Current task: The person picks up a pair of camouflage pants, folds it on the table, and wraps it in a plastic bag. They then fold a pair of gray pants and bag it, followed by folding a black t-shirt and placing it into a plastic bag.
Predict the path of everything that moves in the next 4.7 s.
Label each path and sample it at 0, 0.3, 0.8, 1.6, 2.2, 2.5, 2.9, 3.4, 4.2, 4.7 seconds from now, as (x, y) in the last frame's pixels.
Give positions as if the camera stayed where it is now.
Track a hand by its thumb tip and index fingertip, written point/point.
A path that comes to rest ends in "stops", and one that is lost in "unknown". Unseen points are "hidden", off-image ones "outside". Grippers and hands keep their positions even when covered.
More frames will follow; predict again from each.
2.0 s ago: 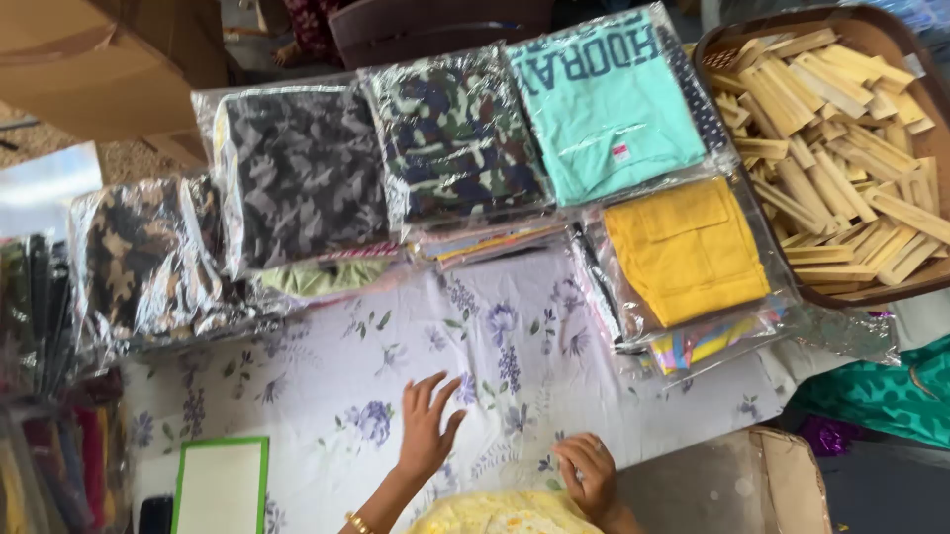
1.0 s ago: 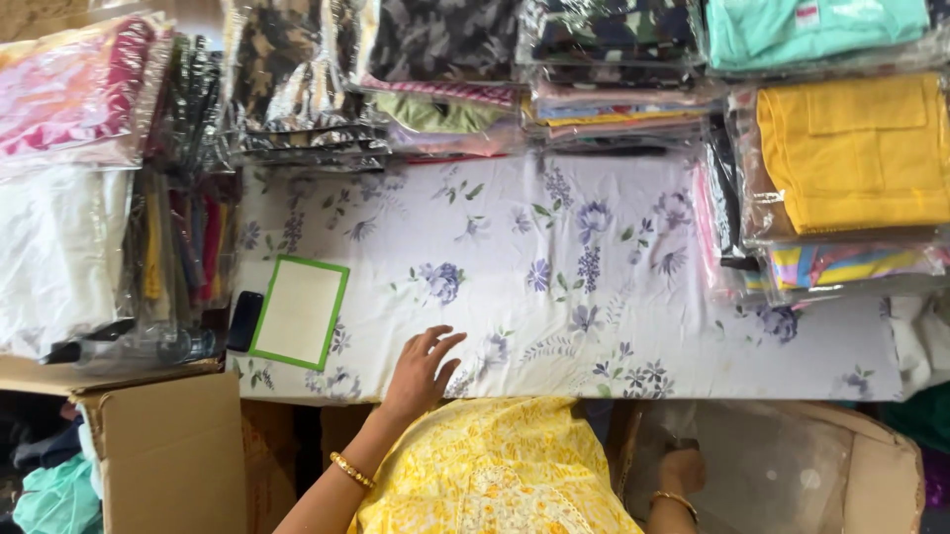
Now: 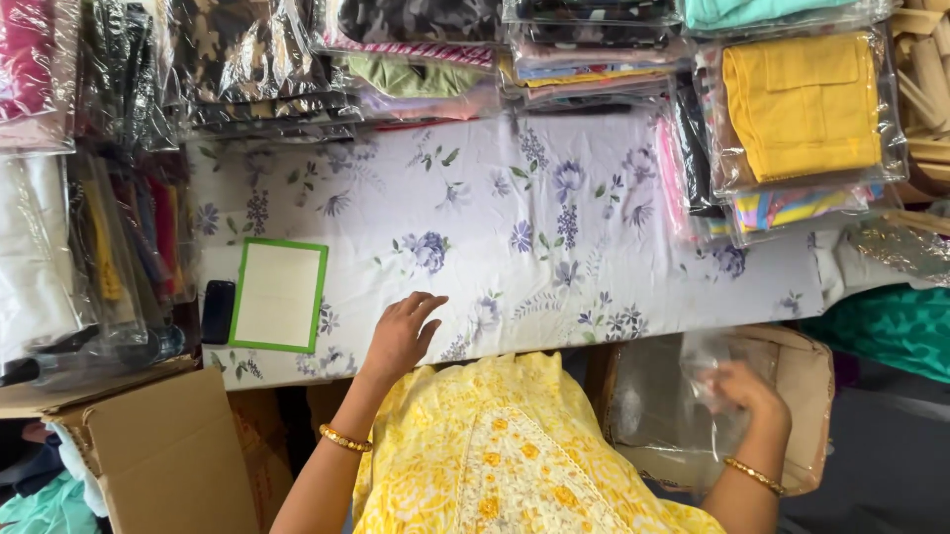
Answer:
brown camouflage pants: hidden hidden hidden outside (151, 399) (339, 374) (516, 216) (522, 193) (542, 204) (428, 205)
clear plastic bag: (712, 400) (718, 396) (677, 390) (677, 390) hidden hidden hidden hidden hidden hidden
left hand: (439, 322)/(444, 300) (433, 331)/(439, 309) (81, 423)/(87, 411) (116, 449)/(98, 439) (465, 383)/(477, 363) (604, 392)/(623, 354) (411, 288)/(407, 267) (496, 317)/(489, 290) (493, 211)/(476, 202) (306, 213)/(300, 205)
right hand: (711, 381)/(698, 376) (649, 378)/(671, 368) (667, 346)/(673, 352) (492, 290)/(486, 279) (425, 301)/(405, 269) (465, 252)/(455, 226) (608, 175)/(596, 168) (509, 289)/(466, 271) (556, 269)/(552, 233) (573, 251)/(572, 221)

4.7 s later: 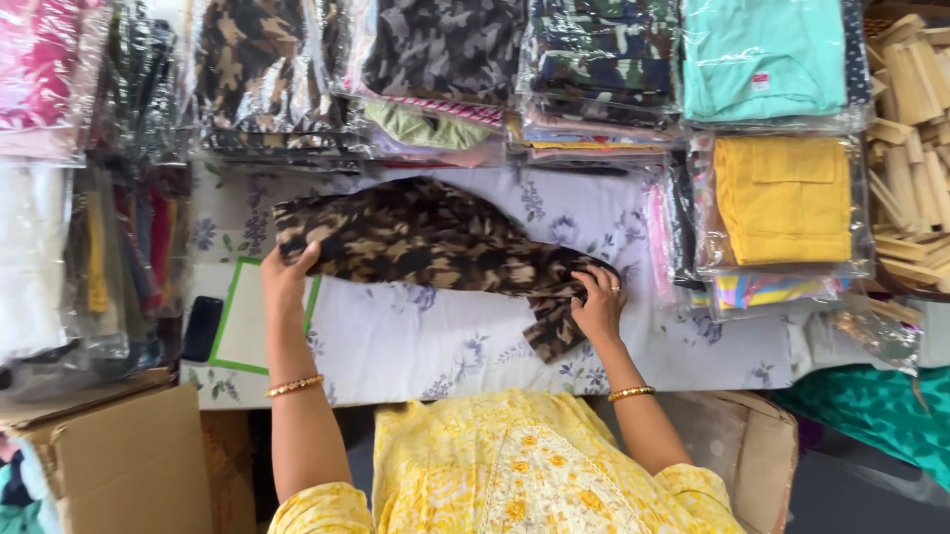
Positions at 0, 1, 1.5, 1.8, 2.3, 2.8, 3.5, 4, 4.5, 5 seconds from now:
brown camouflage pants: (438, 245) (428, 242) (450, 263) (449, 261) (458, 296) (467, 309) (438, 297) (438, 303) (440, 300) (425, 304)
left hand: (316, 244)/(311, 235) (304, 307)/(301, 291) (329, 274)/(300, 256) (322, 252)/(299, 250) (276, 320)/(268, 315) (325, 281)/(313, 279) (279, 283)/(260, 269) (263, 295)/(243, 296) (300, 317)/(274, 310) (291, 354)/(286, 336)
right hand: (574, 300)/(575, 272) (604, 297)/(597, 270) (538, 282)/(548, 259) (563, 262)/(567, 257) (643, 314)/(657, 286) (608, 290)/(606, 260) (619, 306)/(616, 294) (538, 314)/(542, 290) (554, 297)/(553, 288) (511, 309)/(507, 289)

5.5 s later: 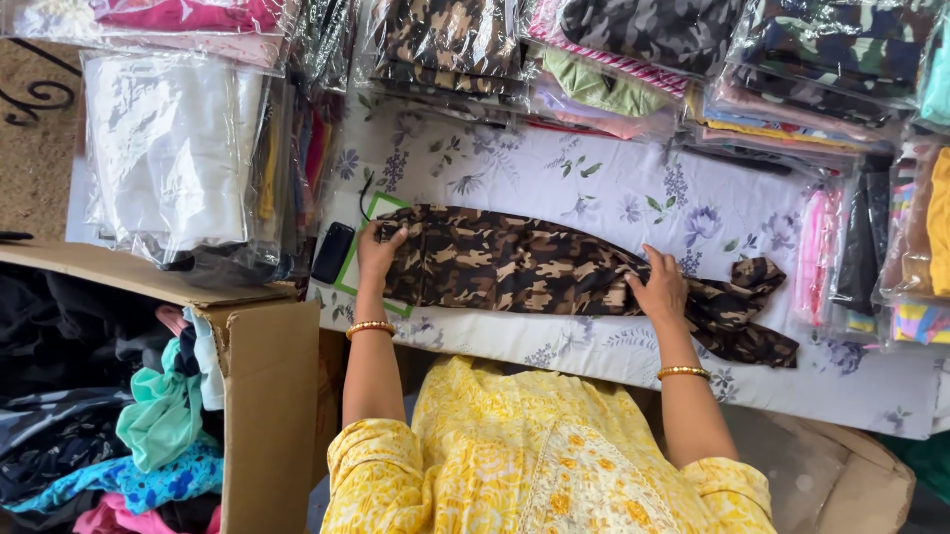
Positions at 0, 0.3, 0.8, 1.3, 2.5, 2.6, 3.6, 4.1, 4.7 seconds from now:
brown camouflage pants: (549, 268) (559, 263) (567, 263) (562, 255) (571, 260) (573, 259) (551, 254) (543, 258) (554, 160)
left hand: (407, 231)/(392, 224) (413, 243)/(398, 210) (430, 271)/(418, 249) (416, 214)/(413, 191) (437, 232)/(433, 226) (411, 250)/(413, 243) (374, 208)/(380, 197) (343, 233)/(345, 225) (290, 142)/(288, 143)
right hand: (628, 276)/(645, 246) (634, 279)/(644, 261) (624, 278)/(626, 248) (643, 289)/(633, 284) (654, 294)/(653, 287) (673, 297)/(669, 294) (713, 320)/(708, 313) (705, 264)/(701, 258) (861, 250)/(869, 241)

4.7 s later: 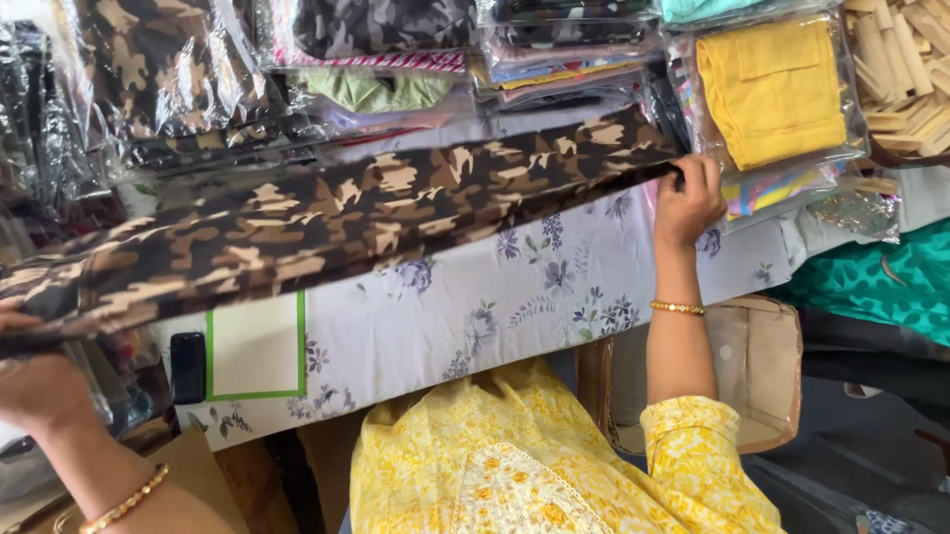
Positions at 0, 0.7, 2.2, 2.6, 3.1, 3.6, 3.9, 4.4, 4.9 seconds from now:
brown camouflage pants: (356, 220) (382, 262) (444, 249) (444, 239) (443, 242) (440, 242) (441, 238) (437, 244) (422, 248)
left hand: (46, 332)/(43, 336) (202, 365)/(198, 360) (364, 290)/(358, 274) (354, 280)/(337, 255) (415, 179)/(415, 177) (388, 295)/(371, 261) (444, 265)/(444, 254) (485, 265)/(485, 230) (454, 270)/(445, 236)
right hand: (671, 172)/(672, 164) (614, 248)/(621, 237) (559, 215)/(579, 189) (467, 269)/(477, 231) (469, 273)/(477, 240) (478, 265)/(481, 246) (473, 264)/(477, 258) (538, 241)/(552, 222) (465, 262)/(460, 229)

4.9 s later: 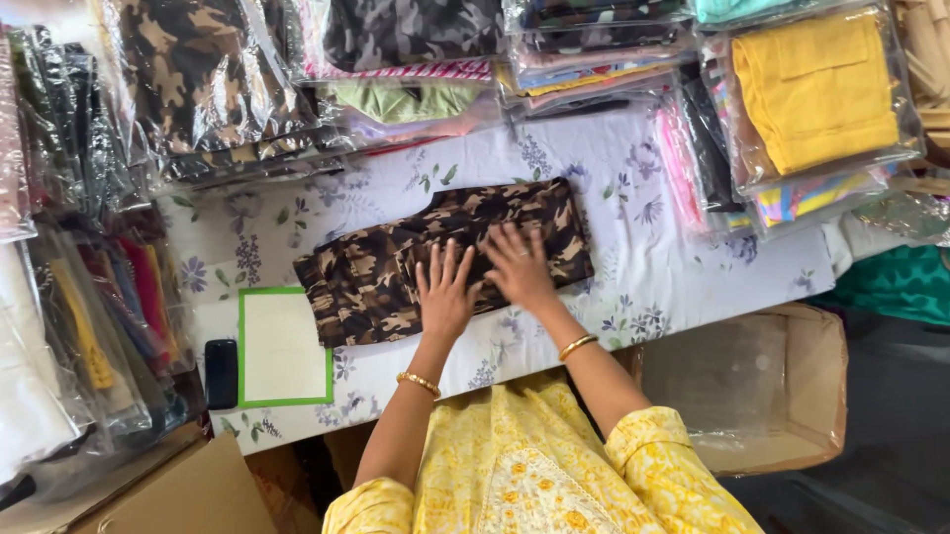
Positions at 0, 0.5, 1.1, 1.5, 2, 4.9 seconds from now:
brown camouflage pants: (445, 257) (452, 255) (371, 279) (384, 277) (440, 229) (441, 251)
left hand: (477, 280)/(468, 246) (460, 280)/(447, 250) (317, 307)/(300, 287) (332, 289)/(307, 288) (458, 298)/(466, 251) (399, 318)/(385, 282)
right hand: (488, 272)/(484, 238) (543, 244)/(559, 230) (432, 303)/(431, 263) (455, 295)/(457, 261) (539, 259)/(547, 235) unknown

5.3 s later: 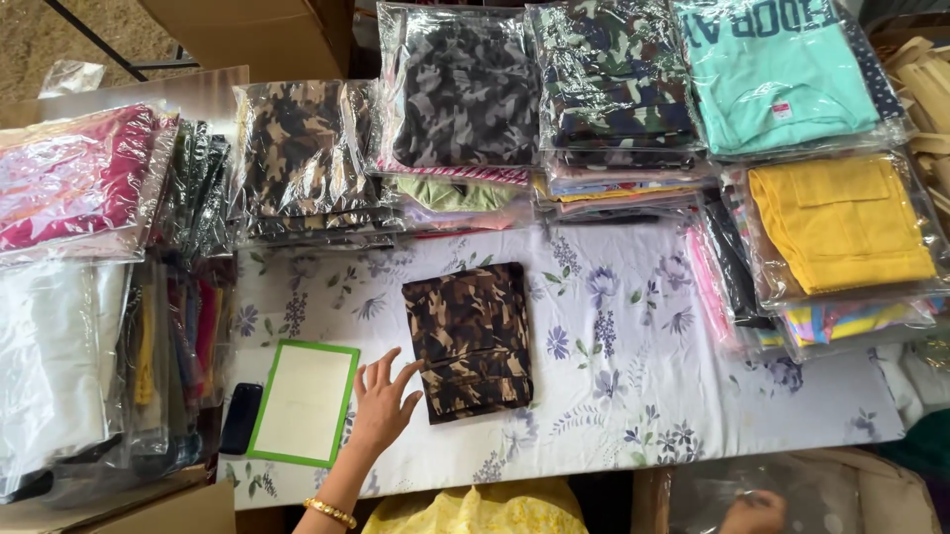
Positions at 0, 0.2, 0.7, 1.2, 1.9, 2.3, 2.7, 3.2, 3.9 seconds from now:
brown camouflage pants: (469, 341) (469, 341) (469, 341) (469, 341) (499, 369) (605, 363) (513, 344) (511, 352) (501, 333)
clear plastic bag: (720, 497) (734, 438) (476, 349) (434, 334) (397, 352) (438, 346) (488, 388) (480, 393) (480, 393)
left hand: (419, 393)/(419, 362) (435, 390)/(435, 368) (412, 363)/(435, 347) (396, 361)/(367, 337) (342, 399)/(340, 377) (430, 439)/(409, 404) (450, 433)/(458, 425) (483, 383)/(455, 357) (499, 372)/(474, 351)
right hand: (742, 489)/(756, 491) (744, 447)/(772, 439) (500, 371)/(515, 336) (533, 371)/(556, 340) (536, 369)/(524, 363) (634, 369)/(619, 351) (553, 381)/(559, 369) (542, 376)/(564, 347) (494, 393)/(520, 334)

